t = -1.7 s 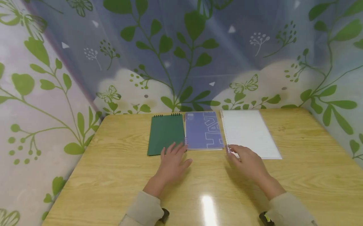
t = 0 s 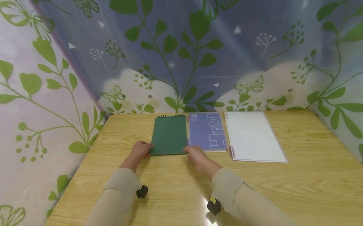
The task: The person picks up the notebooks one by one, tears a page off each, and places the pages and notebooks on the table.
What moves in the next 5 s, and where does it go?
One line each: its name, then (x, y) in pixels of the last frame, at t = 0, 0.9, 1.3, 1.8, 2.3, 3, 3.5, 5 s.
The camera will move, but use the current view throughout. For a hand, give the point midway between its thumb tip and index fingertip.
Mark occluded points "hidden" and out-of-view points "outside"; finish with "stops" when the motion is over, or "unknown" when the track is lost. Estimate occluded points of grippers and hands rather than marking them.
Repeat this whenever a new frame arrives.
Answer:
green spiral notebook: (170, 134) (167, 137) (162, 146) (161, 161) (162, 163) (162, 163) (163, 163) (167, 151)
left hand: (152, 143) (151, 146) (145, 158) (143, 173) (144, 175) (141, 168) (146, 154) (155, 127)
right hand: (186, 147) (184, 144) (180, 154) (180, 167) (181, 170) (181, 166) (181, 159) (181, 187)

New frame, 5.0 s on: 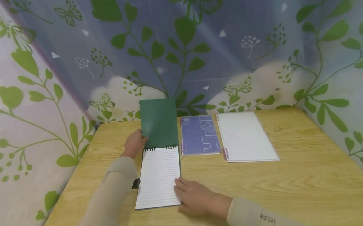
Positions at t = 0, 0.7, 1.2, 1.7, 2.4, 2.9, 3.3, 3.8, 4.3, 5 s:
lined sheet of paper: (160, 177) (160, 177) (159, 176) (159, 174) (161, 161) (158, 156) (153, 155) (149, 157) (148, 159) (146, 160)
left hand: (147, 134) (150, 136) (151, 137) (168, 151) (156, 156) (150, 149) (143, 148) (136, 151) (133, 150) (133, 153)
right hand: (176, 193) (175, 192) (174, 183) (172, 172) (179, 150) (177, 146) stops

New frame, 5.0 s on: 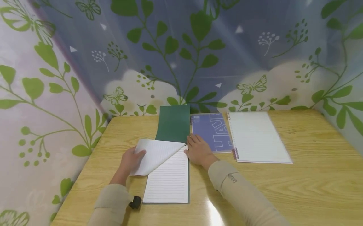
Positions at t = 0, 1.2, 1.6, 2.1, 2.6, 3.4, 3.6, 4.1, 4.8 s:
lined sheet of paper: (155, 155) (151, 153) (145, 152) (140, 152) (137, 152) (133, 149) (132, 149) (131, 147) (128, 147)
left hand: (143, 147) (138, 147) (131, 147) (125, 148) (122, 149) unknown

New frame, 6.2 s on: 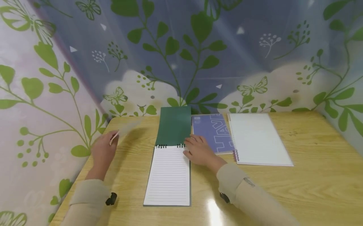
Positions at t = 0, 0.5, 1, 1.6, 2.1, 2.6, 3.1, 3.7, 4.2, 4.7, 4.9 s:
green spiral notebook: (171, 157) (171, 157) (171, 157) (171, 157) (172, 157) (172, 156) (171, 155) (169, 165) (166, 173) stops
lined sheet of paper: (125, 129) (136, 141) (134, 148) (130, 150) stops
left hand: (121, 134) (134, 152) (139, 160) (150, 138) (161, 132) (159, 131) (157, 131) (156, 139) (157, 150) (158, 154) (159, 155)
right hand: (184, 145) (182, 158) (183, 171) (184, 178) (185, 177) (186, 176) (186, 175) (186, 175) (188, 177) (190, 176) (194, 177)

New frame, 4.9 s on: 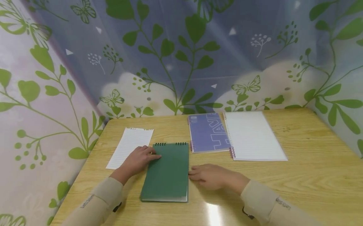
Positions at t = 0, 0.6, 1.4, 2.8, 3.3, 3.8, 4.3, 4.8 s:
purple spiral notebook: (209, 132) (209, 132) (208, 132) (213, 136) (215, 164) (216, 167) stops
left hand: (157, 155) (180, 138) (195, 131) (197, 137) (198, 166) (198, 168) stops
right hand: (192, 175) (218, 144) (223, 139) (227, 128) (228, 150) stops

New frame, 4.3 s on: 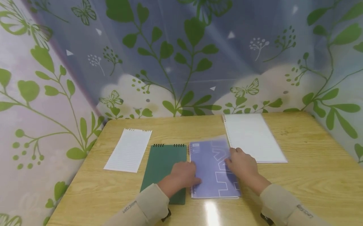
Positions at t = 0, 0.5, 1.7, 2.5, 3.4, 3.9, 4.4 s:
purple spiral notebook: (213, 168) (213, 169) (208, 168) (199, 168) (192, 169) stops
left hand: (196, 174) (196, 172) (198, 147) (177, 145) (154, 164) (154, 165) (170, 153)
right hand: (227, 154) (226, 154) (207, 140) (213, 144) (218, 146) (217, 147) (216, 141)

